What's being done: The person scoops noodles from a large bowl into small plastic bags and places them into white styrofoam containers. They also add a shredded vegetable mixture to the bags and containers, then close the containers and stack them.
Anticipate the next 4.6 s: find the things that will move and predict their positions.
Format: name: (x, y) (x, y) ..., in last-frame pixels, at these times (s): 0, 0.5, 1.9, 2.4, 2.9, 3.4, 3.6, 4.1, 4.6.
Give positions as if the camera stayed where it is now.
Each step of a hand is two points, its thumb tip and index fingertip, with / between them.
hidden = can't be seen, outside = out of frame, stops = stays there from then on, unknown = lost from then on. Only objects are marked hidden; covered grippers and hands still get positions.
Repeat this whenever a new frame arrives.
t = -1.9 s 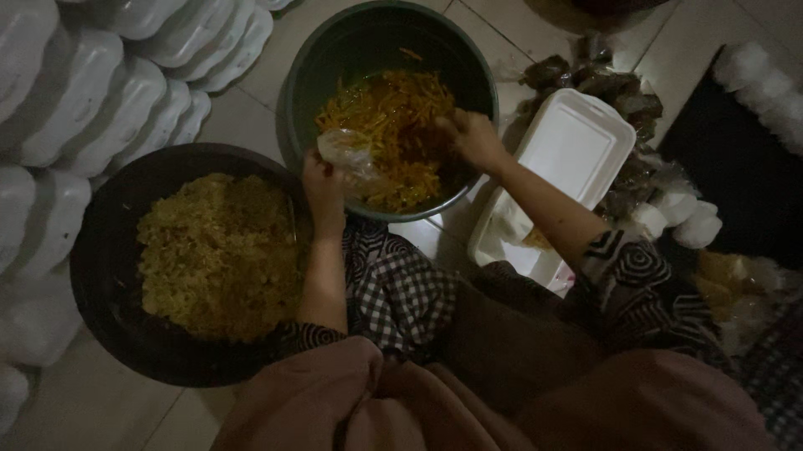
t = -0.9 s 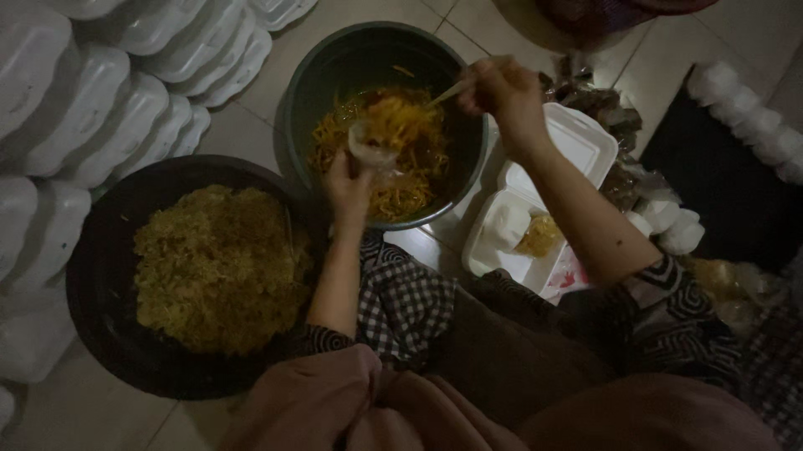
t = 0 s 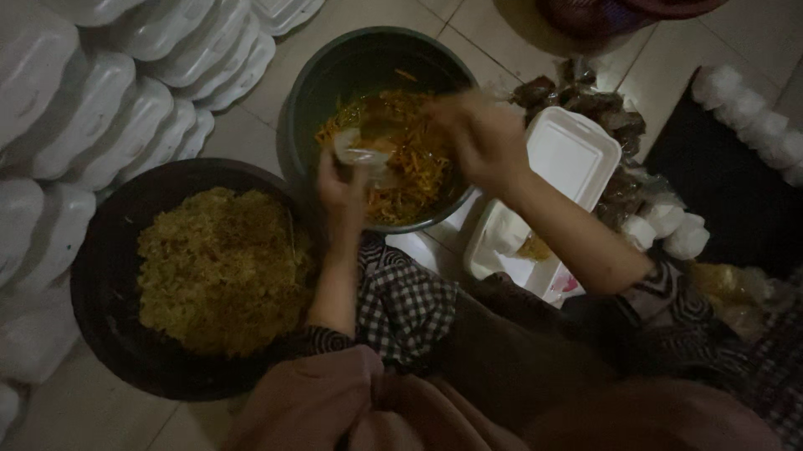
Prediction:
small clear plastic bag: (364, 155) (318, 169) (369, 157) (390, 147) (387, 143) (387, 149) (385, 148) (321, 181) (313, 175)
metal spoon: (412, 120) hidden (472, 100) (446, 112) (428, 125) (425, 129) (409, 158) (404, 160) (402, 161)
left hand: (362, 157)/(342, 139) (307, 168)/(301, 155) (360, 161)/(346, 137) (389, 147)/(361, 127) (391, 153)/(363, 128) (392, 156)/(366, 132) (387, 152)/(366, 130) (307, 172)/(302, 160) (303, 173)/(297, 154)
right hand: (441, 125)/(440, 122) (402, 143)/(411, 145) (527, 76)/(514, 85) (493, 97)/(476, 96) (456, 149)/(446, 136) (458, 144)/(447, 135) (444, 171)/(424, 160) (414, 129)/(419, 124) (403, 142)/(402, 153)

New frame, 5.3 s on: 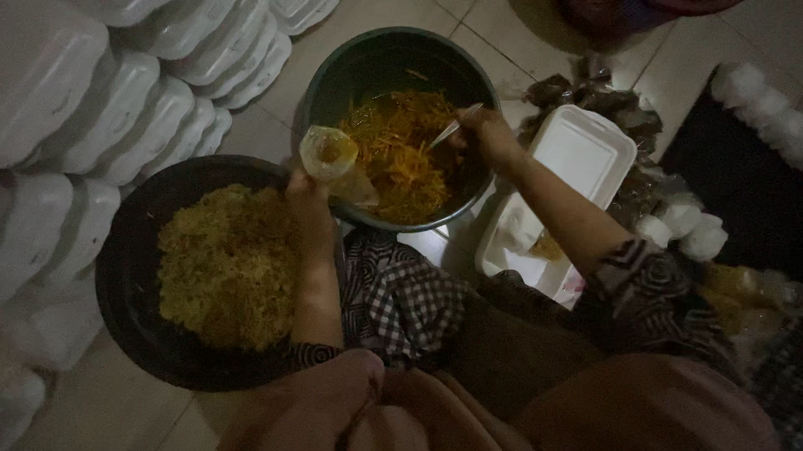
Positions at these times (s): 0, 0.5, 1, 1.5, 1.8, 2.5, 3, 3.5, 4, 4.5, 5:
small clear plastic bag: (335, 164) (381, 142) (384, 132) (339, 138) (327, 133) (316, 132) (319, 135) (323, 141) (329, 141) (345, 141) (388, 141)
metal spoon: (438, 139) (440, 88) (408, 123) hidden hidden hidden (421, 148) (419, 150) (442, 136) (477, 102) (445, 89)
left hand: (327, 163)/(329, 151) (379, 148)/(357, 116) (385, 145)/(362, 116) (328, 136)/(324, 117) (304, 130)/(311, 118) (297, 135)/(291, 119) (301, 135)/(299, 116) (305, 143)/(298, 121) (311, 143)/(306, 123) (329, 143)/(332, 125) (385, 150)/(360, 120)
right hand: (461, 110)/(457, 130) (487, 49)/(472, 61) (438, 135)/(418, 119) (442, 99)/(440, 101) (408, 148)/(414, 146) (416, 141)/(417, 141) (438, 125)/(432, 140) (431, 136)/(429, 151) (468, 110)/(462, 124) (518, 74)/(503, 85) (498, 45)/(478, 61)

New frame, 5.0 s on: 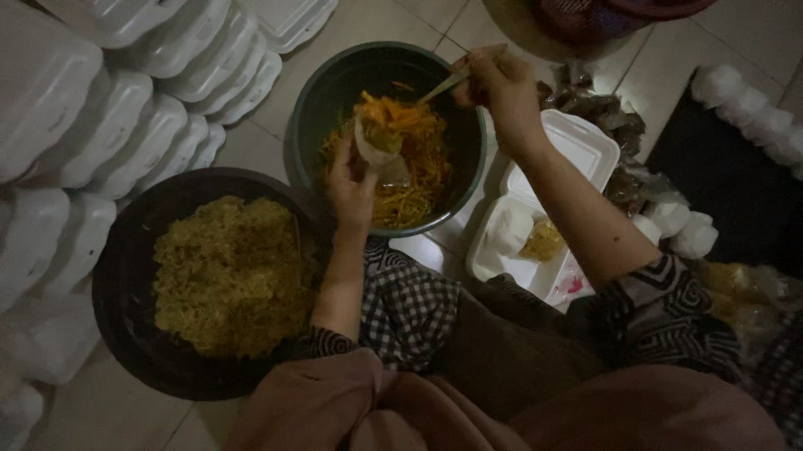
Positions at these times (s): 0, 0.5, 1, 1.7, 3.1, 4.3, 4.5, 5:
small clear plastic bag: (380, 149) (382, 142) (379, 146) (378, 144) (430, 133) (411, 138) (404, 163) (366, 154)
left hand: (377, 157)/(352, 130) (385, 155)/(359, 127) (377, 152)/(357, 129) (376, 147)/(356, 124) (412, 150)/(394, 120) (422, 193)/(406, 179) (409, 213)/(392, 189) (378, 205)/(361, 181)
right hand: (478, 51)/(461, 68) (412, 153)/(399, 127) (480, 72)/(472, 68) (450, 197)/(440, 168) (456, 117)/(476, 80) (461, 113)/(502, 54) (436, 142)/(438, 102) (439, 187)/(453, 154)

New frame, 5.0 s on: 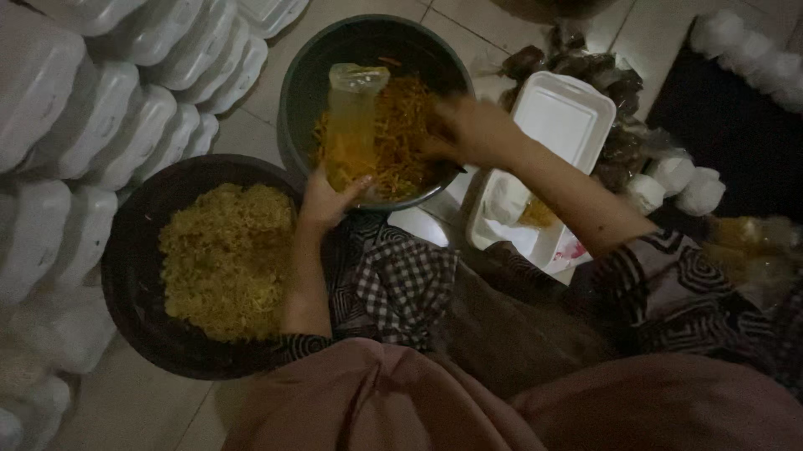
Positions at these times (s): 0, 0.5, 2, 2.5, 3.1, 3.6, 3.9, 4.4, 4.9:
small clear plastic bag: (353, 128) (355, 136) (384, 132) (363, 133) (338, 124) (366, 127) (372, 126) (400, 119) (432, 136)
metal spoon: hidden hidden (444, 74) (455, 53) (437, 109) (421, 160) (421, 160) hidden hidden
left hand: (369, 178)/(351, 156) (369, 185)/(361, 167) (390, 181)/(361, 148) (365, 177)/(332, 144) (344, 151)/(316, 121) (362, 179)/(338, 138) (378, 179)/(353, 143) (416, 168)/(368, 87) (421, 178)/(402, 128)
right hand: (427, 153)/(438, 118) (453, 149)/(444, 141) (493, 35)/(478, 52) (527, 29)/(508, 41) (434, 158)/(436, 118) (408, 106)/(413, 91) (400, 98)/(414, 79) (397, 87)/(408, 78) (446, 91)/(454, 79)

